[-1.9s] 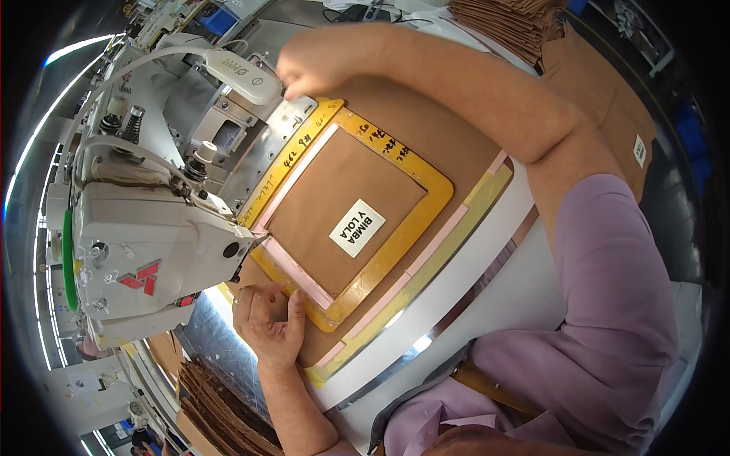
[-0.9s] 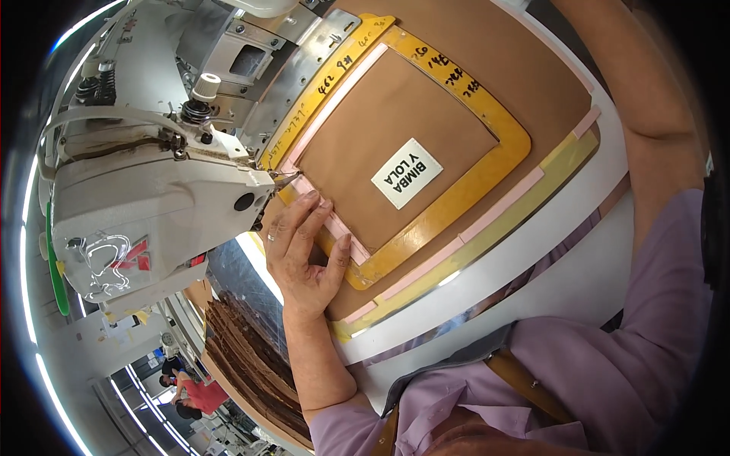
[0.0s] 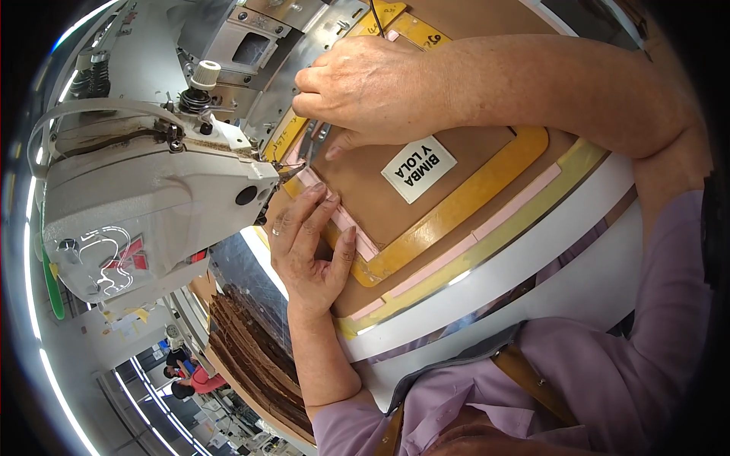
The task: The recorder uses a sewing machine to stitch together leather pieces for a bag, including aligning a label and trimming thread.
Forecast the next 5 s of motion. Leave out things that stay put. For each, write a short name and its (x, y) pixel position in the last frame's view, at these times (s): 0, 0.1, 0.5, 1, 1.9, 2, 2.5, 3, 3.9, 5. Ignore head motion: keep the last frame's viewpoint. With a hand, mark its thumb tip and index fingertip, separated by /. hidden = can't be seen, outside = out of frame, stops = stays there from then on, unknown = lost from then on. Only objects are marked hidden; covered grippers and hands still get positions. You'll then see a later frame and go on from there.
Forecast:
metal thread snips: (316, 138) (310, 140) (312, 148) (305, 143) (306, 143) (308, 142) (354, 67) (372, 66) (387, 61) (400, 177)
brown pocket piece with BIMBA Y LOLA label: (382, 160) (382, 160) (382, 160) (382, 160) (382, 160) (382, 160) (382, 160) (382, 160) (382, 160) (403, 203)
left hand: (347, 225)/(331, 198) (348, 224)/(332, 197) (349, 224)/(334, 197) (350, 226)/(334, 200) (296, 207)/(279, 190) (289, 202)/(275, 185) (299, 166)/(295, 158) (306, 211)/(286, 192) (381, 196)/(361, 172) (370, 178)/(362, 145)
right hand: (339, 122)/(321, 107) (340, 119)/(321, 107) (343, 129)/(322, 116) (340, 122)/(325, 111) (343, 121)/(323, 114) (344, 123)/(326, 110) (383, 77)/(371, 52) (391, 51)/(386, 29) (401, 60)/(389, 33) (420, 183)/(399, 153)

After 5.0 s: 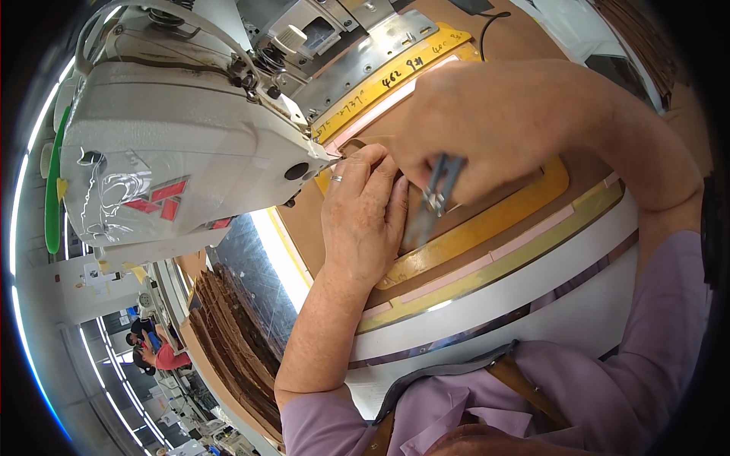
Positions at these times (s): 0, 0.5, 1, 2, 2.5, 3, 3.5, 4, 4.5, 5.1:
metal thread snips: (439, 188) (426, 155) (411, 180) (350, 144) (345, 145) (349, 142) (345, 144) (368, 179) (394, 222) (399, 213)
brown pocket piece with BIMBA Y LOLA label: (424, 214) (445, 174) (449, 198) (435, 195) (434, 194) (431, 196) (433, 194) (431, 180) (409, 240) (382, 196)
left hand: (400, 185)/(401, 152) (387, 182)/(388, 164) (365, 182)/(365, 154) (357, 217)/(363, 174) (359, 212)/(366, 169) (358, 214)/(367, 175) (362, 210)/(374, 167) (367, 226)/(378, 190) (323, 165)/(324, 150) (331, 155)/(330, 144)
right hand: (457, 197)/(441, 166) (464, 180)/(445, 131) (425, 180)/(425, 166) (381, 131)/(371, 126) (375, 132)/(363, 129) (377, 129)/(366, 122) (376, 130)/(368, 125) (377, 110)/(370, 95) (424, 206)/(401, 167) (428, 204)/(422, 162)

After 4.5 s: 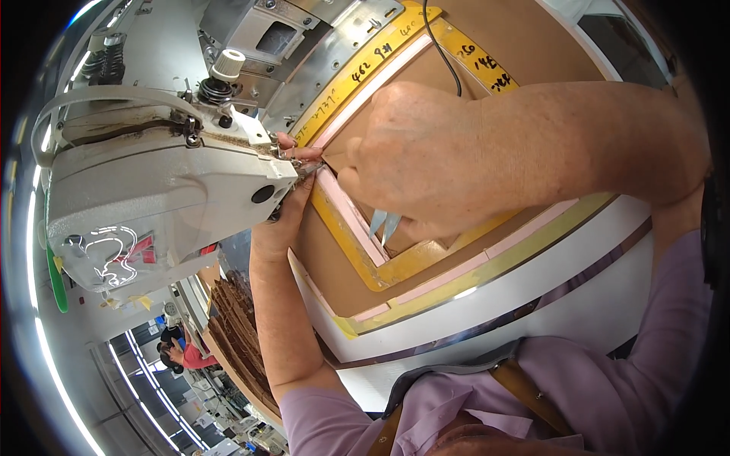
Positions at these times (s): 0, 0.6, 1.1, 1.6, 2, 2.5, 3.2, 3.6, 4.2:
metal thread snips: (384, 222) (391, 212) (380, 99) (320, 135) (325, 133) (324, 130) (338, 140) (358, 152) (365, 161)
brown pocket piece with BIMBA Y LOLA label: (405, 237) (374, 194) (416, 154) (416, 160) stops
left hand: (314, 168)/(312, 153) (319, 156)/(317, 145) (321, 154)/(308, 141) (317, 149)/(319, 135) (317, 158)/(307, 150) (320, 152)/(322, 139) (322, 152)/(314, 141) (322, 153)/(316, 142) (319, 150)/(308, 146)
right hand: (415, 203)/(386, 164) (421, 198)/(409, 155) (408, 81)/(397, 63) (340, 132)/(328, 123) (341, 138)/(330, 125) (339, 135)/(322, 119) (343, 134)/(318, 136) (351, 131)/(334, 138) (360, 123)/(343, 130)

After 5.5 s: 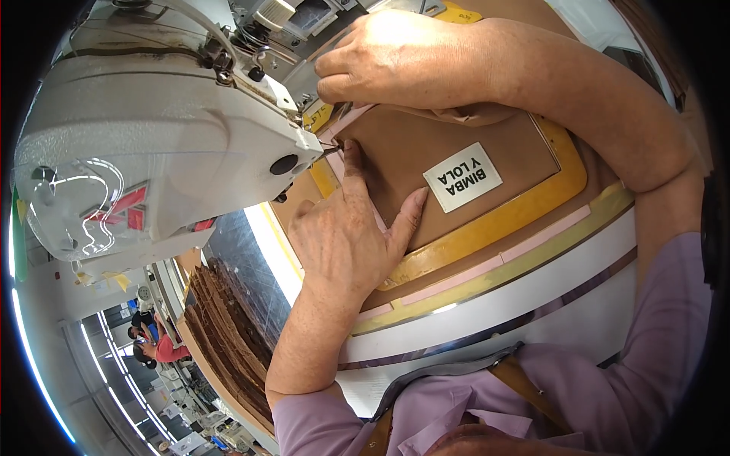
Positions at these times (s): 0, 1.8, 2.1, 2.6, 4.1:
brown pocket piece with BIMBA Y LOLA label: (431, 154) (426, 169) (426, 164) (426, 164) (434, 167)
left hand: (413, 196)/(343, 150) (414, 196)/(341, 157) (412, 196)/(341, 149) (412, 198)/(341, 147) (393, 182)/(358, 145)
right hand: (365, 97)/(340, 89) (377, 124)/(369, 116) (377, 114)/(374, 107) (375, 108)/(377, 102) (382, 125)/(365, 113)

